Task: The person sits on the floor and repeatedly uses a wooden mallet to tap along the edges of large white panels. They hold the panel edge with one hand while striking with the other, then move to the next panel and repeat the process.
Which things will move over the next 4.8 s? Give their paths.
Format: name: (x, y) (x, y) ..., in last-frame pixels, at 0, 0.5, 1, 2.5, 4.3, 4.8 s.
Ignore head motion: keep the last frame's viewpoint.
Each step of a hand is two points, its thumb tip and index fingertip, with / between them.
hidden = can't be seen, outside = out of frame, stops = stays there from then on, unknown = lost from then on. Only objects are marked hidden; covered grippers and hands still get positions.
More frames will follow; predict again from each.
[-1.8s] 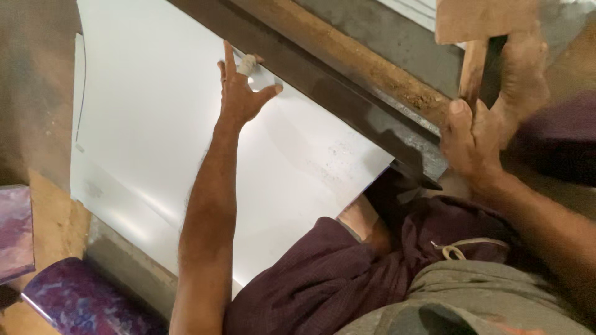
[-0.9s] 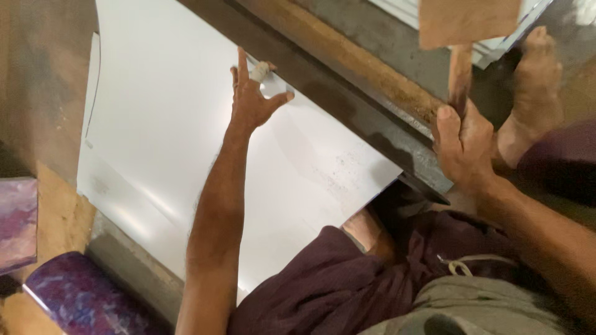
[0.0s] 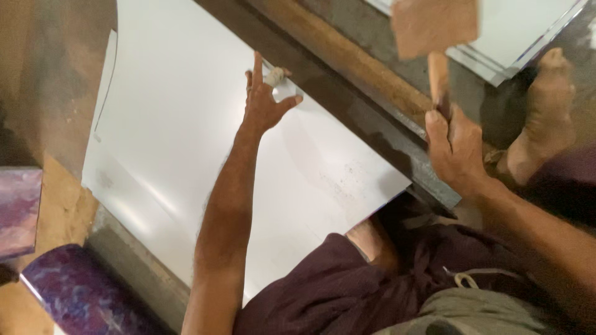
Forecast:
wooden mallet: (437, 54) (382, 108) (435, 25) (390, 47) (325, 56) (314, 37)
left hand: (302, 101)/(290, 75) (305, 101)/(293, 75) (300, 96)/(292, 73) (304, 93)/(267, 53) (311, 92)/(268, 53) unknown
right hand: (425, 120)/(429, 128) (408, 137)/(416, 137) (406, 98)/(413, 98) (396, 103)/(404, 114) (366, 79)/(382, 91) unknown

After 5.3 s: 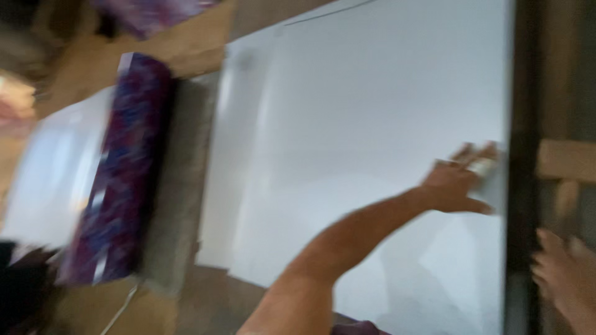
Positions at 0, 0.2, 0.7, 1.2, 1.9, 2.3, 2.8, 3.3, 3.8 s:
wooden mallet: (568, 179) outside outside (549, 136) (591, 98) (590, 96) (584, 84) outside (581, 28)
large white panel: (382, 158) (371, 160) (368, 162) (369, 159) (371, 159) (379, 156) (383, 155) (385, 149) (389, 141)
left hand: (489, 216)/(483, 172) (497, 216)/(499, 159) (500, 218)/(506, 153) (499, 216)/(504, 152) (515, 198)/(502, 143) (523, 135)/(492, 110) (517, 136)/(491, 113) (520, 135)/(492, 112) (522, 133)/(495, 110)
right hand: (573, 231)/(576, 245) outside outside/(594, 203) (580, 176)/(594, 172) (579, 151)/(576, 157) (571, 140)/(559, 151) (565, 133)/(552, 147) (592, 101)/(573, 113) (570, 76)/(565, 84)

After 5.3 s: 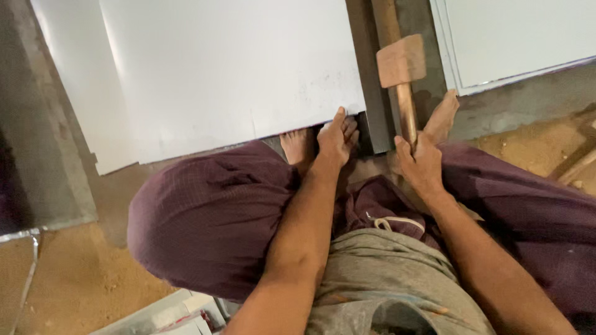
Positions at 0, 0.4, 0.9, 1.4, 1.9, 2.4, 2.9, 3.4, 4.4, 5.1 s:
wooden mallet: (403, 82) (416, 107) (403, 113) (401, 78) (386, 111) (425, 91) (425, 91) (425, 91) (425, 91) (427, 82)
large white panel: (233, 51) (240, 72) (239, 73) (232, 53) (228, 42) outside outside outside outside outside
left hand: (345, 109)/(349, 116) (354, 107)/(358, 108) (355, 107)/(358, 109) (354, 108)/(357, 109) (355, 107)/(356, 109) (353, 104)/(358, 107) (352, 100)/(357, 102) (350, 99)/(356, 101) (360, 89)/(367, 99) outside
right hand: (400, 140)/(411, 145) (413, 146)/(418, 154) (399, 147)/(413, 142) (400, 130)/(415, 129) (395, 138)/(406, 145) (422, 130)/(440, 115) (418, 139)/(450, 106) (418, 138)/(440, 123) (423, 142)/(444, 114) (400, 92)/(430, 78)

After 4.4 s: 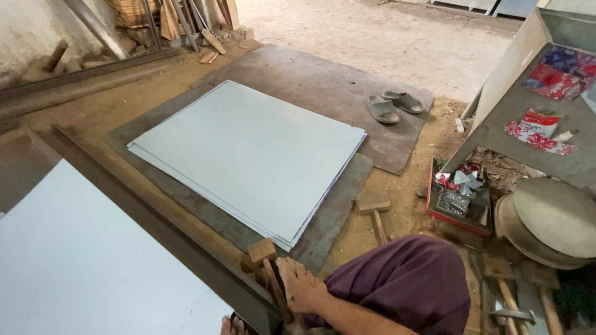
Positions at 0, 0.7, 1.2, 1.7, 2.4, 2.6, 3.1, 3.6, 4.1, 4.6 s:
wooden mallet: (267, 265) (265, 259) (274, 262) (263, 251) (188, 186) (144, 172) (79, 157) (55, 131) (61, 150) (62, 148)
large white panel: (61, 279) (51, 321) (51, 326) (47, 315) (45, 308) (42, 302) (41, 292) (41, 290) stops
left hand: (224, 301)/(236, 303) (151, 200)/(142, 203) (131, 227)/(121, 229) (131, 215)/(117, 208) (134, 214)/(120, 208) stops
right hand: (291, 297)/(287, 269) (252, 280)/(265, 256) (265, 262)/(272, 258) (262, 243)/(266, 240) (175, 220)/(185, 228) (156, 189)/(163, 196) (95, 166)/(102, 175) (82, 156)/(94, 159) (78, 160)/(94, 160) (86, 161)/(100, 161)

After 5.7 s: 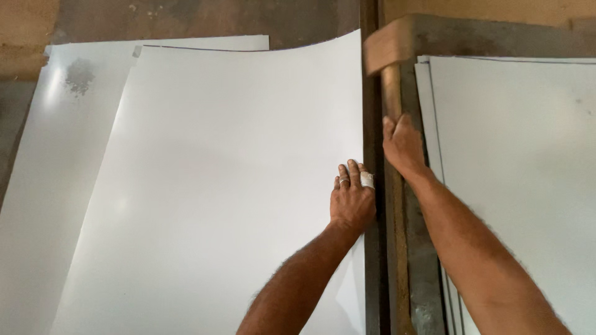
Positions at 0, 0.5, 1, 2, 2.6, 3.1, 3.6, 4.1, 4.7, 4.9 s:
wooden mallet: (390, 65) (416, 79) (404, 99) (401, 155) (394, 198) (430, 237) (419, 269) (387, 313) outside outside
large white panel: (228, 186) (227, 187) (230, 199) (231, 232) (235, 227) (238, 227) (242, 226) (244, 221) (247, 215) (247, 215)
left hand: (366, 191)/(359, 164) (364, 188)/(358, 162) (367, 192)/(360, 163) (350, 257)/(353, 190) (350, 256)/(355, 188) (348, 257)/(352, 191) (348, 257)/(351, 191) (348, 257)/(353, 192) stops
right hand: (391, 114)/(396, 124) (392, 139)/(401, 150) (396, 161)/(403, 171) (394, 212)/(403, 220) (396, 255)/(402, 266) (399, 297)/(401, 309) outside outside outside outside

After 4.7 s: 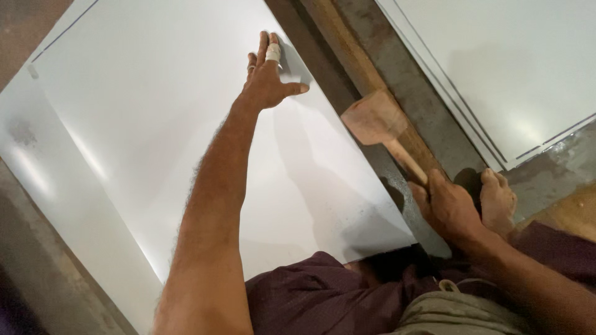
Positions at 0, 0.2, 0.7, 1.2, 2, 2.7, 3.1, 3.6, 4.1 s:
wooden mallet: (387, 137) (402, 156) (429, 185) (435, 196) (357, 99) outside (391, 126) (425, 208) (503, 139)
large white panel: (200, 116) (200, 116) (206, 114) (209, 108) (203, 136) (207, 128) (210, 147) (214, 152) (219, 158)
left hand: (306, 93)/(272, 34) (307, 93)/(273, 35) (308, 94)/(274, 37) (307, 95)/(273, 36) (305, 87)/(267, 26) (310, 109)/(280, 64) (334, 175)/(314, 133) (330, 176)/(311, 137) (386, 159)/(331, 142)
right hand: (414, 186)/(429, 182) (419, 198)/(434, 195) (442, 228)/(456, 223) (463, 249)/(478, 248) (390, 144)/(408, 148) (327, 32)/(348, 36) (430, 175)/(452, 173) (465, 249)/(479, 244) (405, 194)/(419, 183)

